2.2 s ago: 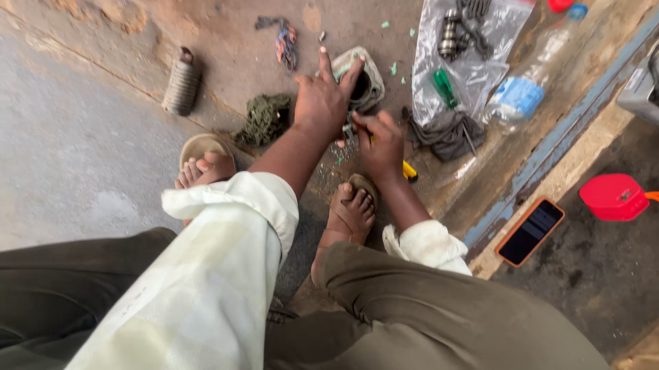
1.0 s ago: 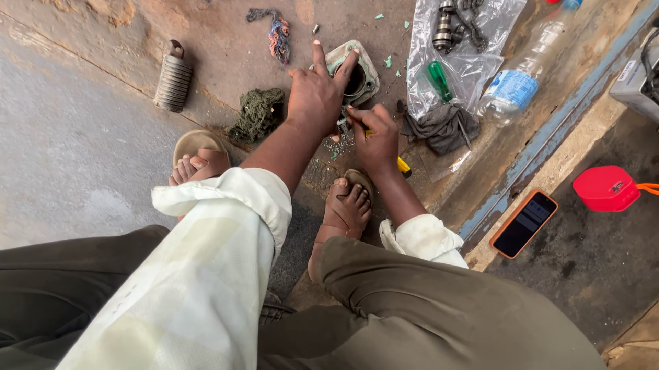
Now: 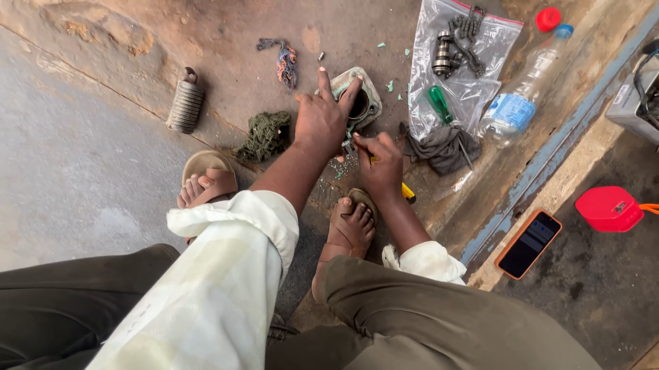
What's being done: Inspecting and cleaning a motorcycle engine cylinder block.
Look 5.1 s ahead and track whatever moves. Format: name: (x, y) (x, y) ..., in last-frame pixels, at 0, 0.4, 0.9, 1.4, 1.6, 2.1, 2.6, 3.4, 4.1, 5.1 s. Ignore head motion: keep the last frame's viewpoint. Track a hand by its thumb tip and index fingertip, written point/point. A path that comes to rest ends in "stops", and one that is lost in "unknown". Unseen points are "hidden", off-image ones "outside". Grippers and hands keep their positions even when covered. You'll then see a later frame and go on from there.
yellow utility knife: (385, 172) (383, 170) (380, 168) (381, 177) (379, 177) (394, 209) (394, 209) (394, 209) (394, 209) (533, 304)
left hand: (340, 157)/(356, 74) (340, 159)/(354, 72) (336, 160)/(352, 76) (341, 139)/(355, 74) (341, 152)/(357, 72) stops
right hand: (357, 143)/(356, 136) (358, 144)/(354, 133) (355, 139)/(354, 131) (354, 152)/(354, 143) (355, 152)/(355, 142) (452, 215)/(460, 205) (511, 246)/(546, 250) (492, 252)/(544, 259) (408, 194)/(418, 186) (547, 284)/(561, 264)

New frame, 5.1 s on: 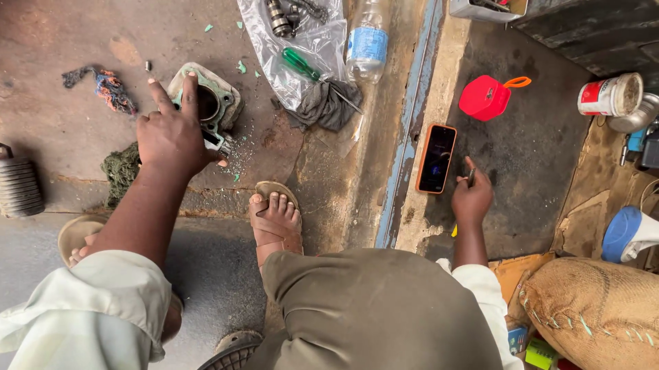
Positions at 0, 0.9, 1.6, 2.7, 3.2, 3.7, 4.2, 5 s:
yellow utility knife: (463, 202) (455, 195) (458, 200) (315, 192) (266, 166) (258, 147) (255, 147) (262, 156)
left hand: (222, 164)/(185, 73) (224, 164)/(185, 72) (228, 167)/(186, 71) (219, 172)/(175, 77) (210, 164)/(171, 73) (211, 163)/(170, 69) stops
right hand: (466, 180)/(469, 157) (455, 182)/(461, 151) (459, 181)/(468, 150) (275, 167)/(285, 148) (242, 147)/(244, 144) (218, 140)/(202, 125) (218, 137)/(207, 125) (222, 138)/(208, 124)

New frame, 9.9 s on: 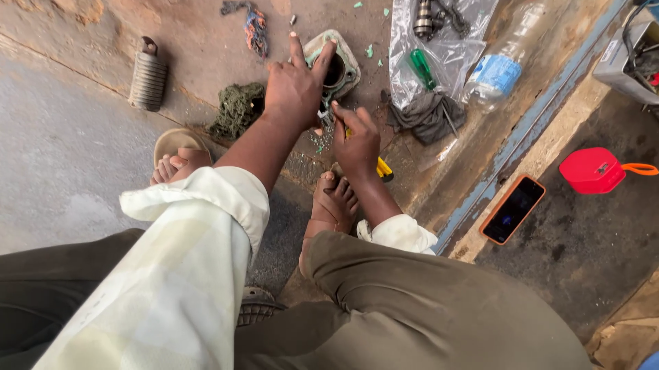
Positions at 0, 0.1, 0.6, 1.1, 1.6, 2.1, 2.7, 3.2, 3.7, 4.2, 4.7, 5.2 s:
yellow utility knife: (360, 146) (361, 148) (407, 208) (471, 284) (473, 280) (510, 275) (511, 273) (510, 273) (511, 273) (511, 273) (511, 273) (515, 280)
left hand: (318, 133)/(326, 37) (317, 129)/(329, 34) (322, 135)/(331, 34) (323, 132)/(335, 36) (328, 135)/(340, 32) (331, 135)/(342, 34) (333, 137)/(343, 36) (333, 137)/(344, 37) (334, 138)/(347, 37) (334, 138)/(346, 36) stops
right hand: (337, 119)/(336, 105) (337, 120)/(336, 106) (391, 186)/(412, 169) (475, 251)/(513, 247) (480, 264)/(508, 244) (526, 254)/(540, 232) (528, 252)/(542, 228) (526, 254)/(542, 230) (528, 254)/(543, 230) (529, 254)/(542, 230) (529, 254)/(543, 228) (546, 243)/(558, 226)

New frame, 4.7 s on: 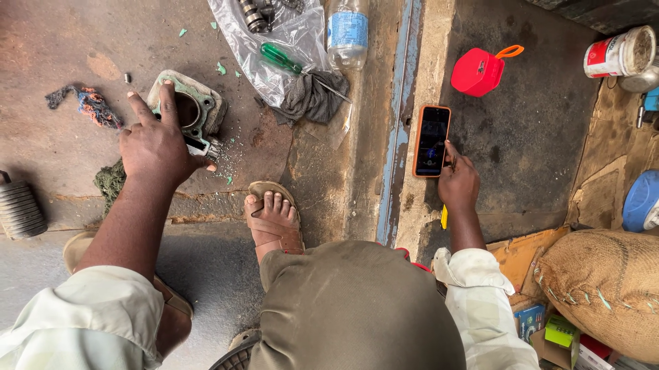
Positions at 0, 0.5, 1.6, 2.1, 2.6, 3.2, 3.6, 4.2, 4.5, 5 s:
yellow utility knife: (447, 193) (442, 200) (297, 202) (275, 162) (249, 150) (244, 158) (250, 163) (245, 164) (247, 161) (254, 165)
right hand: (451, 169)/(448, 141) (445, 155)/(447, 134) (289, 182)/(282, 171) (253, 138)/(249, 138) (207, 146)/(194, 135) (210, 148)/(201, 137) (216, 149)/(208, 139) stops

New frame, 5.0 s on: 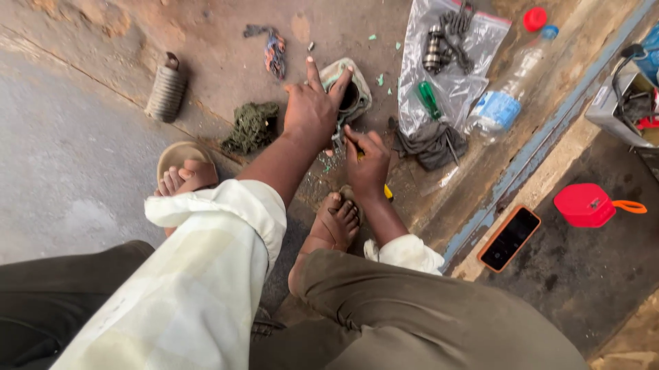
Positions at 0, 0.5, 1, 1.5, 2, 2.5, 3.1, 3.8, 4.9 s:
yellow utility knife: (368, 165) (367, 157) (372, 165) (370, 159) (371, 166) (369, 162) (370, 160) (376, 160) (382, 161)
right hand: (347, 134)/(347, 123) (347, 131)/(346, 119) (351, 135)/(349, 121) (351, 134)/(351, 123) (352, 136)/(351, 124) (349, 136)/(349, 123) (351, 134)/(351, 121) (356, 135)/(357, 124) (363, 135)/(363, 123)

